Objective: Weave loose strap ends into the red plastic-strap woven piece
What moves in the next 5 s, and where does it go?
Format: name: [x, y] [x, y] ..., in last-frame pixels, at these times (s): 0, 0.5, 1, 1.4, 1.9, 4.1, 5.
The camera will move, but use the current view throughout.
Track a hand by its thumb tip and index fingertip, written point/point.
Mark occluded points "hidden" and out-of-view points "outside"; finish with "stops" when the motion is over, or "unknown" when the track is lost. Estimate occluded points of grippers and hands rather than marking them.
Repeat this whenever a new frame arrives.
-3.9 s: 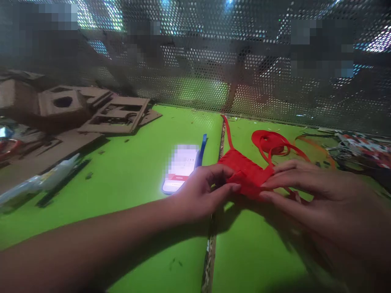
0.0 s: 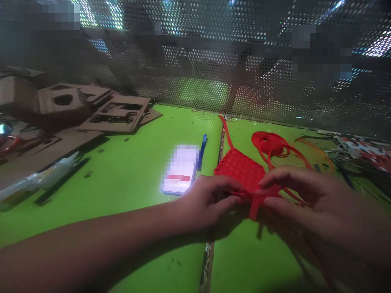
left hand: [245, 202]/[248, 201] [248, 208]/[248, 206] [249, 231]/[248, 216] [247, 224]/[244, 219] unknown
right hand: [263, 202]/[257, 191] [248, 202]/[246, 202] [252, 226]/[247, 219] [241, 224]/[249, 222] [239, 223]/[248, 219] [238, 220]/[247, 217] [247, 215]/[251, 218]

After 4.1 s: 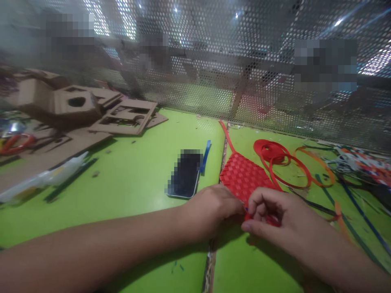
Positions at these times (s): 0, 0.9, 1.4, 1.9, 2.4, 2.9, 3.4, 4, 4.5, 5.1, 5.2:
left hand: [246, 220]/[242, 221] [245, 214]/[244, 211] [247, 209]/[245, 205] [256, 215]/[259, 213] [245, 191]/[246, 201] [251, 199]/[251, 207] [251, 200]/[251, 209] [254, 204]/[254, 210] [246, 204]/[256, 204] stops
right hand: [241, 226]/[250, 224] [250, 221]/[254, 225] [257, 210]/[258, 189] [267, 205]/[261, 200] [273, 235]/[233, 213] [260, 212]/[245, 207] [264, 205]/[242, 192] [249, 200]/[249, 195] [256, 200]/[254, 199] [260, 198]/[255, 192] [259, 199]/[253, 193]

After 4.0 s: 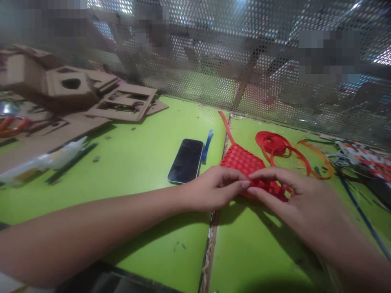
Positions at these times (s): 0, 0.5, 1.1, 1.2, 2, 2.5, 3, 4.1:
left hand: [255, 191]/[254, 198] [246, 192]/[256, 192] [246, 192]/[257, 191] [246, 192]/[257, 192] [246, 192]/[257, 192] [246, 193]/[258, 193] [241, 190]/[249, 186] [244, 188]/[251, 186]
right hand: [249, 188]/[250, 183] [257, 188]/[255, 187] [260, 186]/[255, 181] [260, 187]/[254, 182] [260, 188]/[251, 186] [259, 191]/[245, 185] [254, 188]/[248, 186] [263, 192]/[259, 195]

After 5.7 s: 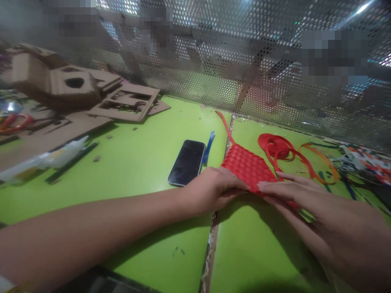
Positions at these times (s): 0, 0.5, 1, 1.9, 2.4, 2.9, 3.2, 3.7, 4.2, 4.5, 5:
red woven plastic-strap piece: [250, 174] [251, 174] [255, 174] [257, 175] [259, 187] [260, 215] [258, 218] [258, 219] [257, 233] [257, 239] [259, 225]
left hand: [247, 196]/[254, 193] [245, 196]/[254, 196] [235, 199]/[241, 198] [230, 177]/[231, 168] [236, 181]/[233, 167] [237, 197]/[238, 184] [240, 186]/[240, 172] [252, 174]/[248, 177] [270, 170]/[254, 185] [277, 176]/[246, 185] [258, 181]/[248, 195]
right hand: [282, 204]/[261, 193] [278, 201]/[262, 191] [264, 217]/[243, 216] [253, 216]/[242, 217] [251, 236]/[236, 207] [259, 175]/[261, 166] [260, 174]/[261, 170] [274, 164]/[265, 166] [266, 156]/[256, 162] [263, 158]/[254, 164] [274, 154]/[265, 158]

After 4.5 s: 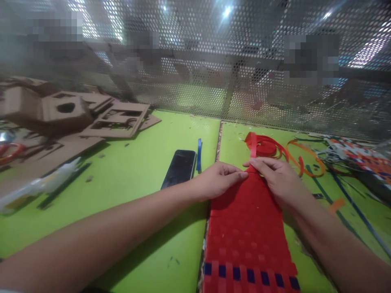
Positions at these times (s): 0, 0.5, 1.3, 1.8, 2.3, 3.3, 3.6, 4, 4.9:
red woven plastic-strap piece: [248, 238] [251, 225] [254, 221] [255, 215] [252, 218] [245, 204] [249, 175] [240, 179] [232, 174]
left hand: [259, 175]/[235, 187] [244, 182]/[238, 196] [237, 180]/[233, 181] [239, 191]/[235, 178] [244, 193]/[242, 171] [239, 176]/[232, 177] [233, 175]/[229, 172] [217, 169]/[215, 168] [240, 200]/[230, 177]
right hand: [248, 159]/[242, 166] [258, 154]/[253, 159] [262, 154]/[258, 159] [266, 153]/[261, 157] [262, 153]/[257, 159] [272, 149]/[267, 155] [289, 143]/[287, 150] [279, 159]/[281, 154] [251, 220]/[260, 234]

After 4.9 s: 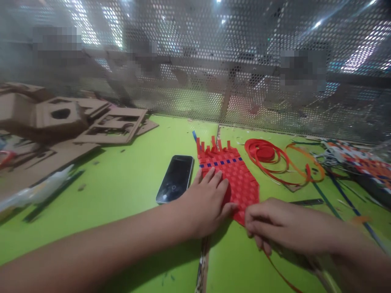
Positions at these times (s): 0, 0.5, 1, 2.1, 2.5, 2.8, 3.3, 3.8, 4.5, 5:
red woven plastic-strap piece: [231, 180] [230, 180] [222, 182] [223, 183] [222, 183] [223, 184] [222, 183] [221, 183] [222, 184] [230, 187]
left hand: [239, 208]/[229, 183] [228, 197]/[226, 179] [243, 220]/[236, 189] [240, 218]/[228, 190] [238, 219]/[231, 189] [236, 219]/[228, 188] [237, 218]/[210, 200] [236, 222]/[210, 198] [241, 219]/[206, 194] [246, 222]/[209, 193]
right hand: [251, 229]/[261, 244] [253, 201]/[247, 190] [246, 206]/[241, 197] [247, 204]/[246, 188] [247, 202]/[246, 192] [247, 203]/[247, 193] [241, 205]/[241, 186] [239, 205]/[240, 186] [242, 208]/[241, 183] [239, 210]/[241, 186]

